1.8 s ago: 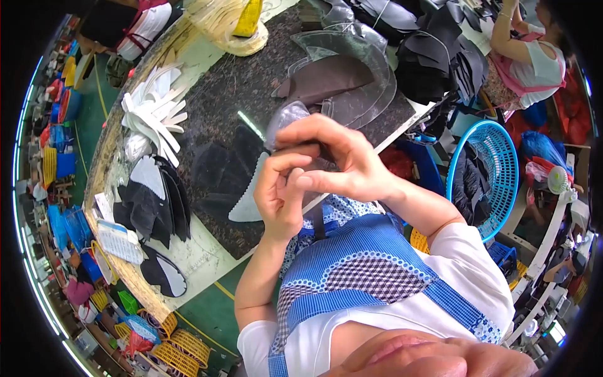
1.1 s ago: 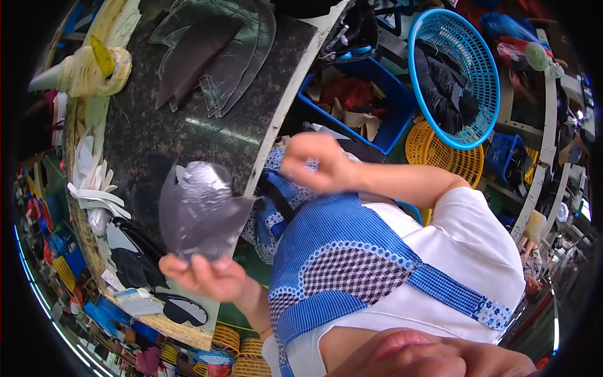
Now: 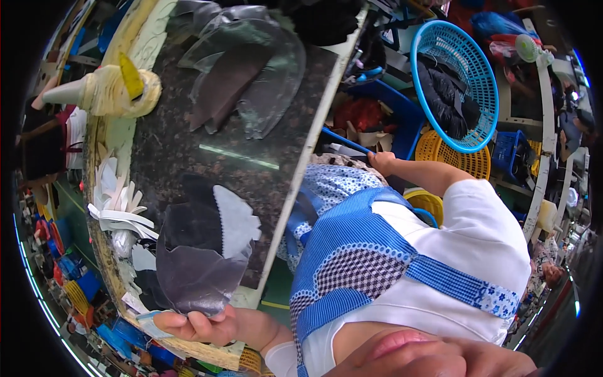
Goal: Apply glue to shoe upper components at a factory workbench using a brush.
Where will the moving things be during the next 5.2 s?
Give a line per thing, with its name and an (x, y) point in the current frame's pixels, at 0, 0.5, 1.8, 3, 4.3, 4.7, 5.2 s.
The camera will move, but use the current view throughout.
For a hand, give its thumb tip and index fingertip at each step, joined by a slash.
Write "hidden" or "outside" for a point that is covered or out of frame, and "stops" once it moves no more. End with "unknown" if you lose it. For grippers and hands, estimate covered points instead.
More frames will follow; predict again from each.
brown shoe lining piece: (201, 278) (202, 292) (296, 112) (233, 258) (263, 246) (232, 218) (256, 246)
left hand: (190, 312)/(180, 309) (193, 326)/(180, 320) (186, 213)/(169, 213) (213, 266)/(219, 260) (236, 244)/(211, 245) (226, 242)/(197, 226) (263, 274)/(224, 268)
right hand: (373, 169)/(375, 157) (362, 167)/(361, 164) (326, 70)/(308, 62) (218, 264)/(201, 262) (269, 224)/(251, 205) (188, 175)/(156, 188) (285, 210)/(258, 203)

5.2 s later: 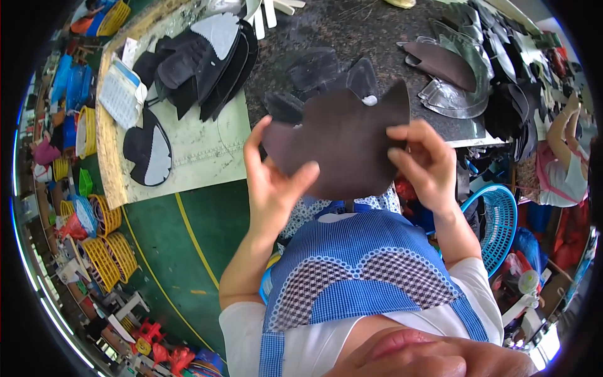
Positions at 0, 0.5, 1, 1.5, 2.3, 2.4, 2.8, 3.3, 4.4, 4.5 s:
brown shoe lining piece: (341, 143) (332, 111) (329, 116) (346, 115) (329, 106) (329, 106) hidden hidden hidden hidden
brown shoe lining piece: (440, 64) (440, 64) (440, 64) (440, 64) (440, 64) (440, 64) (434, 63) (419, 113) (436, 215) (443, 215)
black shoe upper with white toe patch: (196, 57) (196, 57) (196, 57) (196, 57) (198, 26) (229, 32) (325, 107) (316, 94) stops
left hand: (319, 165)/(282, 120) (301, 131)/(295, 110) (299, 136)/(292, 113) (350, 115)/(340, 72) (202, 45)/(195, 33) (230, 77)/(233, 59) (316, 160)/(333, 145) (418, 110)/(420, 107) (426, 209)/(431, 199) (436, 197)/(443, 185)
right hand: (394, 154)/(393, 127) (380, 115)/(379, 84) (373, 122)/(374, 92) (370, 120)/(365, 86) (391, 193)/(388, 185) (424, 158)/(423, 152) (466, 78)/(473, 81) (427, 112)/(421, 86) (412, 180)/(410, 175) (416, 184)/(415, 179)

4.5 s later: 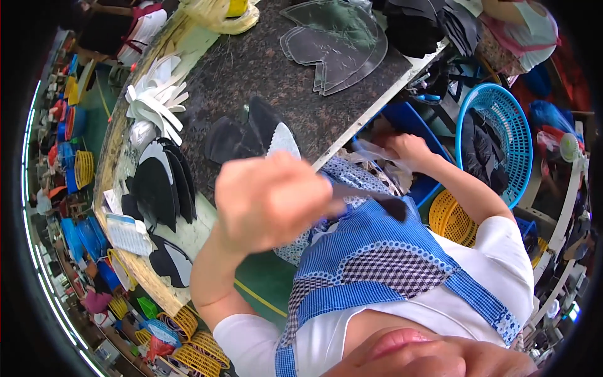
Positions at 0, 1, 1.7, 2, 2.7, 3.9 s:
brown shoe lining piece: (367, 198) (259, 150) (240, 146) (243, 152) (237, 159) (245, 151)
left hand: (334, 195)/(323, 187) (267, 156)/(253, 126) (250, 137)/(238, 117) (233, 147)/(226, 136) (238, 146)/(229, 140) (219, 187)/(192, 185)
right hand: (386, 152)/(384, 148) (259, 139)/(242, 123) (267, 135)/(261, 131) (261, 115)/(250, 98) (269, 136)/(260, 129) (285, 136)/(265, 105)

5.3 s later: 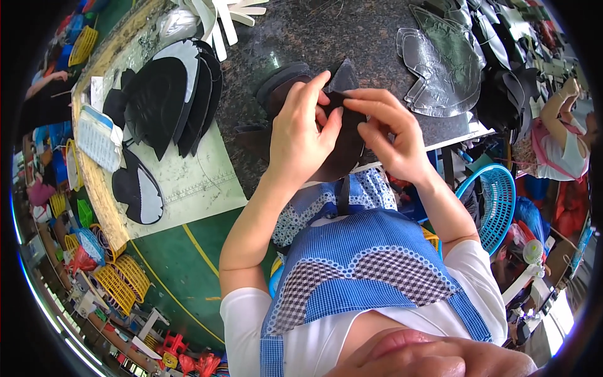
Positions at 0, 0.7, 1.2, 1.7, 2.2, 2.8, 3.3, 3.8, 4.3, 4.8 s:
brown shoe lining piece: (334, 137) (335, 141) (335, 135) (335, 127) (306, 131) (289, 169) (289, 169) (289, 169) hidden hidden
black shoe upper with white toe patch: (162, 97) (162, 97) (162, 97) (162, 97) (162, 97) (171, 96) (167, 120) (173, 170) (318, 123) (318, 123)
left hand: (336, 111)/(334, 91) (331, 112)/(332, 102) (339, 106)/(330, 102) (338, 134)/(330, 101) (320, 119)/(291, 82) (201, 63)/(181, 69) (195, 130)/(191, 137) (192, 207)/(190, 210) (312, 175)/(287, 143) (341, 189)/(339, 170)
right hand: (367, 127)/(353, 107) (344, 115)/(345, 102) (368, 87)/(372, 83) (361, 67)/(362, 62) (340, 155)/(336, 100) (351, 162)/(341, 148) (233, 90)/(237, 91) (258, 137)/(247, 138) (432, 105)/(431, 107) (456, 79)/(464, 90)

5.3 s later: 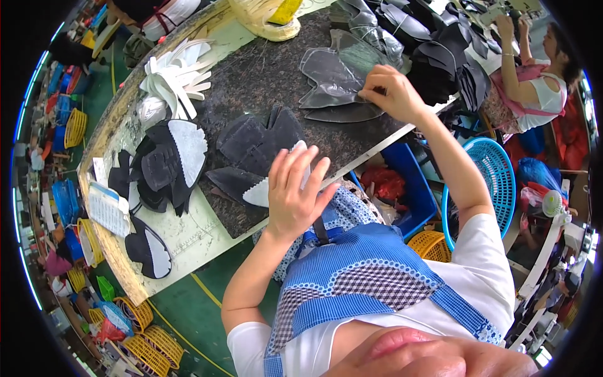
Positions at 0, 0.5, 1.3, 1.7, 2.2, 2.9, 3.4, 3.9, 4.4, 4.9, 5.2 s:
brown shoe lining piece: (337, 87) (328, 88) (281, 128) (279, 154) (376, 259) (294, 164) (290, 201) (263, 166) (272, 165) (276, 169) (265, 166)
black shoe upper with white toe patch: (172, 162) (172, 162) (172, 162) (172, 162) (172, 162) (172, 162) (172, 162) (172, 162) (172, 162) (172, 162) (173, 150)
clear plastic backing film: hidden hidden hidden (301, 153) (377, 191) hidden hidden hidden hidden hidden hidden
left hand: (334, 184)/(329, 159) (348, 183)/(346, 170) (279, 126)/(284, 128) (319, 188)/(297, 159) (363, 288)/(371, 292) (309, 177)/(293, 128) (263, 215)/(224, 189) (239, 193)/(230, 179) (249, 188)/(240, 171) (299, 191)/(266, 141) (204, 160)/(189, 148)
right hand: (364, 96)/(368, 91) (351, 99)/(356, 94) (299, 125)/(278, 114) (316, 146)/(310, 149) (383, 192)/(381, 187) (331, 134)/(292, 130) (336, 179)/(324, 142) (311, 158)/(299, 118) (313, 164)/(303, 128) (297, 183)/(284, 138) (310, 175)/(297, 143)

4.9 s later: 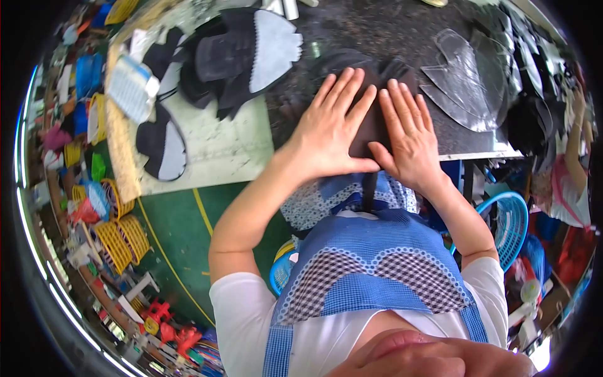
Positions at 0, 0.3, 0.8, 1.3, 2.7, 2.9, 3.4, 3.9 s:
brown shoe lining piece: (366, 118) (355, 108) hidden hidden hidden hidden hidden hidden
brown shoe lining piece: (462, 83) (462, 83) (454, 78) (366, 105) (405, 249) (462, 254) (456, 149) (386, 164)
black shoe upper with white toe patch: (245, 57) (251, 40) (369, 102) (363, 92) stops
clear plastic backing film: hidden hidden hidden hidden (465, 222) (492, 242) hidden hidden
left hand: (371, 151)/(366, 83) (280, 68)/(269, 47) (350, 169)/(366, 160) (437, 153)/(439, 133) (396, 286)/(402, 295) (431, 242)/(442, 245) (444, 160)/(459, 97) (352, 171)/(316, 117)
right hand: (374, 141)/(385, 91) (396, 142)/(404, 106) (472, 94)/(476, 91) (440, 111)/(418, 100) (419, 179)/(416, 175) (452, 178)/(445, 168) (457, 138)/(452, 120) (427, 166)/(435, 137)

